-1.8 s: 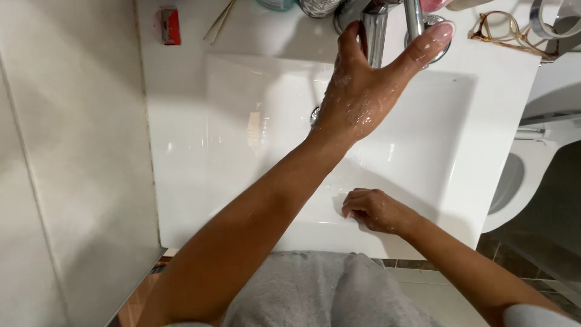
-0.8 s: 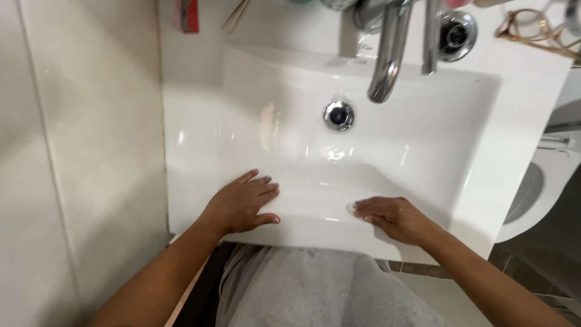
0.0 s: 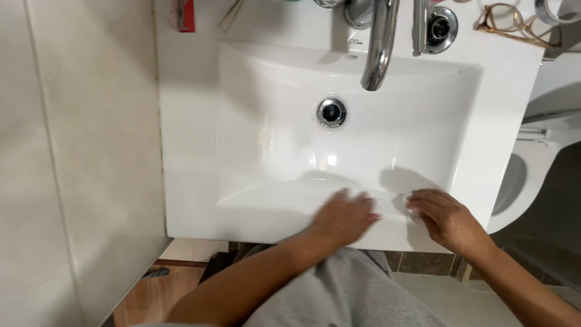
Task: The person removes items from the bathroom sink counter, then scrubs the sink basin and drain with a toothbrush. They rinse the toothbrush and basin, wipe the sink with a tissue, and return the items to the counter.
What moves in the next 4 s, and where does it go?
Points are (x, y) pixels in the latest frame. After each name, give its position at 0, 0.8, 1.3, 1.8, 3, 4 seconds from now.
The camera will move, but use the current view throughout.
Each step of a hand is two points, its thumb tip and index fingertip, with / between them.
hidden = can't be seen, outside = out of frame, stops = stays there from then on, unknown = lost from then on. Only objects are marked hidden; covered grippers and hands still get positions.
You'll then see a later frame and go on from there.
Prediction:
purple and white toothbrush: hidden hidden hidden hidden (344, 82) (317, 113)
round chrome drain stopper: (438, 29) (438, 29) (483, 37) (318, 145) (265, 152) (265, 152)
crumpled white tissue: (407, 203) (397, 88) (435, 137) (378, 104) (334, 175) (334, 175)
left hand: (378, 216)/(364, 207) (356, 148)/(354, 111) (433, 70)/(464, 53) (322, 144)/(313, 140) (366, 208)/(383, 191) (314, 161)/(308, 131)
right hand: (419, 214)/(412, 206) (395, 119)/(390, 96) (432, 136)/(423, 128) (375, 101)/(373, 130) (372, 169)/(369, 161) (325, 140)/(318, 135)

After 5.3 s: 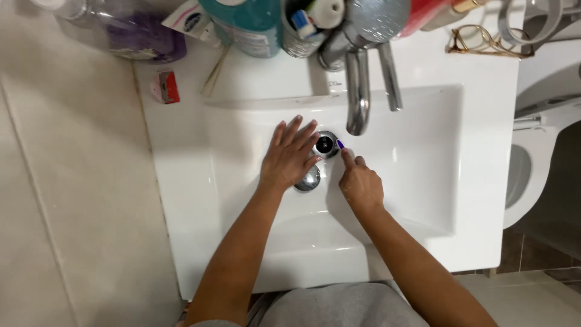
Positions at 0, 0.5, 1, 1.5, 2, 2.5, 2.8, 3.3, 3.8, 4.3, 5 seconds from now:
purple and white toothbrush: (341, 146) (336, 131) (340, 128) (330, 131) (323, 146) (322, 148) (341, 147) (343, 135) (398, 137) (351, 135) (351, 135)
thin wooden sticks: (214, 73) (214, 73) (214, 73) (214, 73) (214, 73) (214, 73) (214, 73) (214, 73) (226, 47) (285, 94) (346, 143)
left hand: (321, 158)/(317, 136) (321, 153)/(312, 128) (275, 147)/(270, 134) (275, 148)/(268, 132) (274, 143)/(265, 128) (275, 141)/(264, 127) (275, 142)/(263, 128) (274, 142)/(263, 131) (223, 80)/(220, 63) (333, 175)/(334, 169) (328, 154)/(329, 131)
right hand: (353, 172)/(345, 151) (358, 152)/(341, 136) (369, 142)/(346, 130) (354, 134)/(335, 133) (329, 162)/(319, 150) (329, 163)/(320, 155) (356, 164)/(341, 149) (360, 154)/(346, 137) (380, 120)/(369, 111) (337, 156)/(324, 151) (357, 152)/(349, 148)

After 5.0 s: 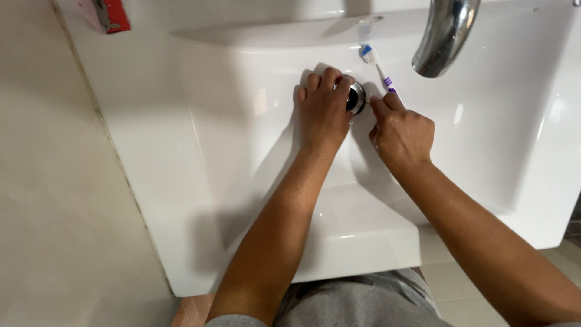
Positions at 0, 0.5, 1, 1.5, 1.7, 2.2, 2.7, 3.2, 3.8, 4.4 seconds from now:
thin wooden sticks: (367, 101) hidden hidden hidden hidden (365, 104) (364, 117) (365, 111) hidden hidden
left hand: (346, 115)/(349, 84) (340, 106)/(348, 82) (338, 105)/(349, 81) (339, 104)/(349, 80) (339, 107)/(348, 82) (340, 101)/(347, 80) (339, 106)/(351, 84) (352, 99)/(356, 91) (349, 95)/(354, 91) (357, 93)/(364, 88)
right hand: (387, 114)/(376, 107) (383, 104)/(377, 93) (384, 122)/(377, 104) (385, 106)/(378, 98) (375, 88)/(365, 79) (385, 117)/(375, 95) (377, 120)/(373, 118) (381, 102)/(382, 108) (378, 110)/(375, 116) (383, 103)/(380, 99)

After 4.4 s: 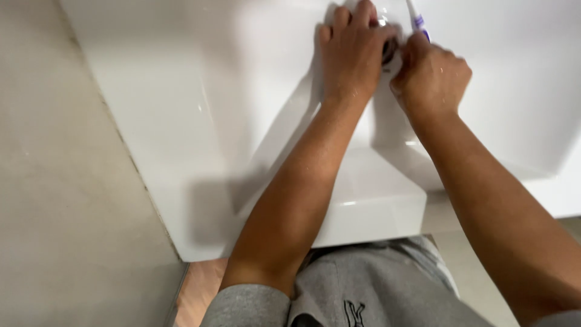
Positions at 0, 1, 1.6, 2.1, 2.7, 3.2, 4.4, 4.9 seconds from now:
purple and white toothbrush: (419, 24) (419, 24) (419, 24) (419, 24) (434, 22) (468, 80) (504, 81) outside
left hand: (383, 43)/(392, 37) (376, 42)/(388, 29) (380, 40)/(389, 34) (373, 55)/(383, 42) (352, 16)/(335, 5) (392, 29)/(357, 1) (394, 66)/(390, 61) (457, 7)/outside
right hand: (414, 56)/(411, 51) (392, 80)/(390, 73) (408, 51)/(407, 54) (449, 68)/(456, 52) (429, 56)/(438, 45) (444, 100)/(436, 82) (474, 85)/(432, 55) (517, 65)/(503, 19)

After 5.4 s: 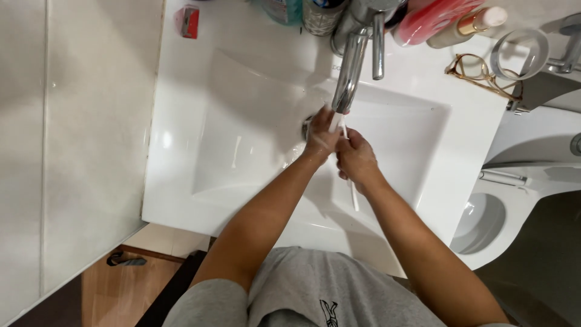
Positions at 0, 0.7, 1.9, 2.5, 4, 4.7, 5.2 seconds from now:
purple and white toothbrush: (350, 163) (335, 136) (325, 147) (324, 156) (304, 123) (305, 130) (318, 120)
chrome faucet lever: (379, 47) (379, 47) (379, 47) (376, 63) outside stops
left hand: (348, 122)/(346, 122) (319, 157)/(324, 144) (318, 111)/(321, 89) (403, 70)/(427, 55) (247, 109)/(244, 90) stops
right hand: (343, 142)/(337, 137) (351, 158)/(341, 142) (339, 174)/(328, 149) (349, 171)/(333, 153) (303, 146)/(308, 130) (313, 158)/(314, 137) (321, 152)/(323, 129)

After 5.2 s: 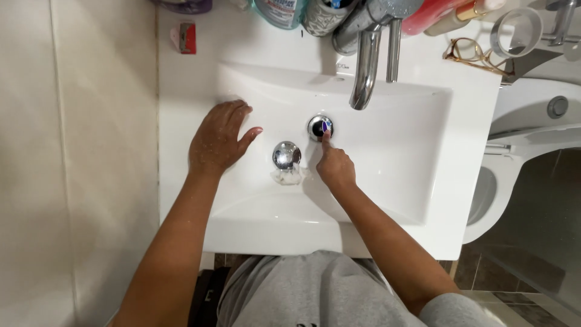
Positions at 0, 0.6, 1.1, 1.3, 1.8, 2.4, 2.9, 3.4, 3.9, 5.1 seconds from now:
purple and white toothbrush: (326, 131) (331, 133) (264, 134) (235, 134) (162, 135) stops
crumpled white tissue: (288, 175) (288, 175) (288, 175) (288, 175) (288, 175) (288, 175) hidden hidden hidden (352, 128)
thin wooden sticks: hidden hidden hidden (270, 36) (246, 29) (215, 19) stops
chrome faucet lever: (394, 52) (394, 52) (394, 52) (394, 52) (394, 52) (394, 52) (425, 44) (426, 51) (414, 42) (392, 27)
left hand: (259, 129)/(248, 107) (265, 127)/(262, 117) (197, 115)/(178, 129) (233, 55)/(202, 31) (244, 67)/(230, 66) (251, 48)/(258, 33) (305, 145)/(309, 132) (357, 125)/(362, 124) (372, 120)/(368, 115) (348, 94)/(356, 91)
right hand: (328, 159)/(325, 134) (336, 160)/(331, 137) (287, 101)/(273, 91) (283, 54)/(273, 23) (221, 28)/(210, 23) (317, 104)/(315, 99) (413, 60)/(375, 87) (416, 52)/(373, 102) (435, 57)/(394, 111) (341, 116)/(347, 134)

